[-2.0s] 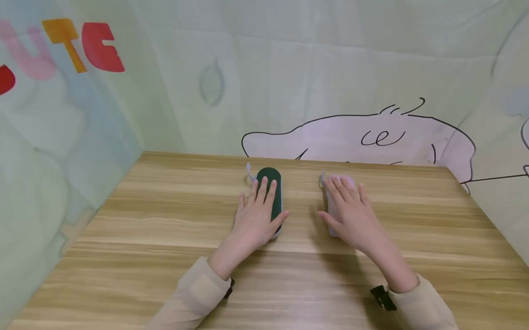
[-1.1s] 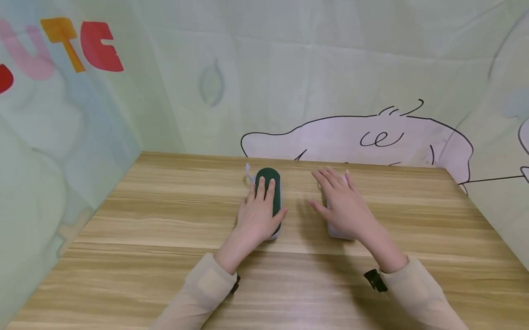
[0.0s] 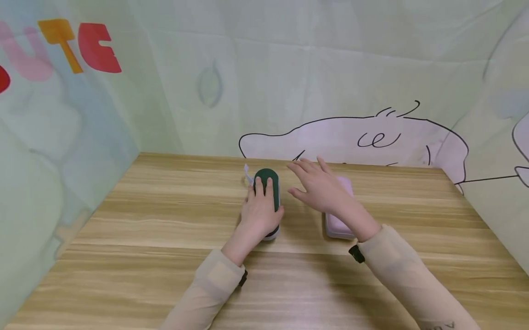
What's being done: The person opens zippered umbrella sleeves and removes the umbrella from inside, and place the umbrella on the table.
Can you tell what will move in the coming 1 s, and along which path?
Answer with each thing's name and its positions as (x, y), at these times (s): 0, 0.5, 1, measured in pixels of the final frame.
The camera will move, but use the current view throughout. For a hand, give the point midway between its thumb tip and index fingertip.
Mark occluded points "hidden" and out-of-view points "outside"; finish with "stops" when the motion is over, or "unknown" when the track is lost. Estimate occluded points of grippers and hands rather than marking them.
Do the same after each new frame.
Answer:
right hand: (277, 177) (264, 172) (251, 172)

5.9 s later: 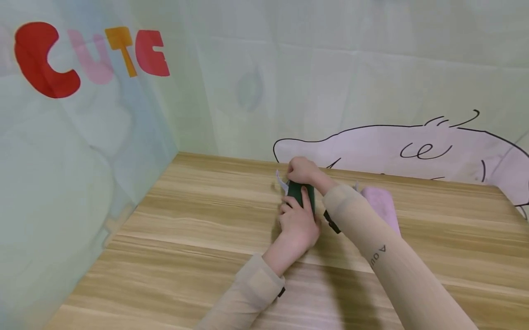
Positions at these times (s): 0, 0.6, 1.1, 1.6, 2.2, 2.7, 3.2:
right hand: (280, 178) (282, 176) (282, 175) (282, 175) (287, 175) (290, 173) (292, 172)

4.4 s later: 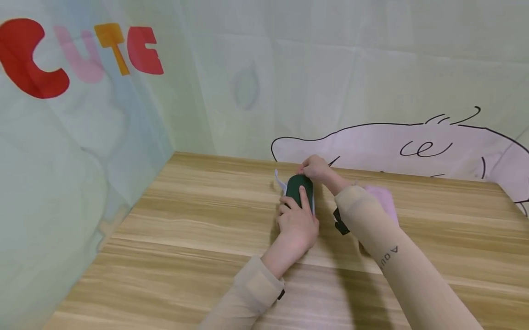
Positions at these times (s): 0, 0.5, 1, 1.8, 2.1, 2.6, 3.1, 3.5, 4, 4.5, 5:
right hand: (289, 173) (290, 173) (291, 173) (297, 175) (298, 177) (297, 176) (302, 177) (306, 178) (308, 181) stops

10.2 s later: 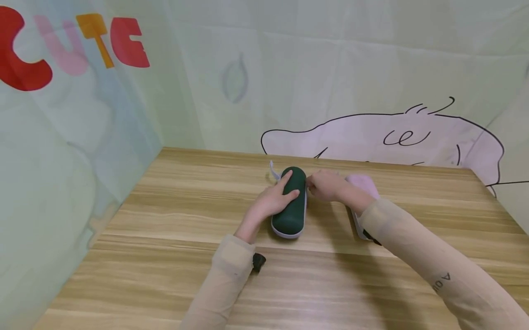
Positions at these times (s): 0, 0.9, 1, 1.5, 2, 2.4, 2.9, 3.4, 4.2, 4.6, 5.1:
right hand: (300, 189) (302, 192) (302, 192) (304, 193) (303, 195) (302, 196) (302, 198) stops

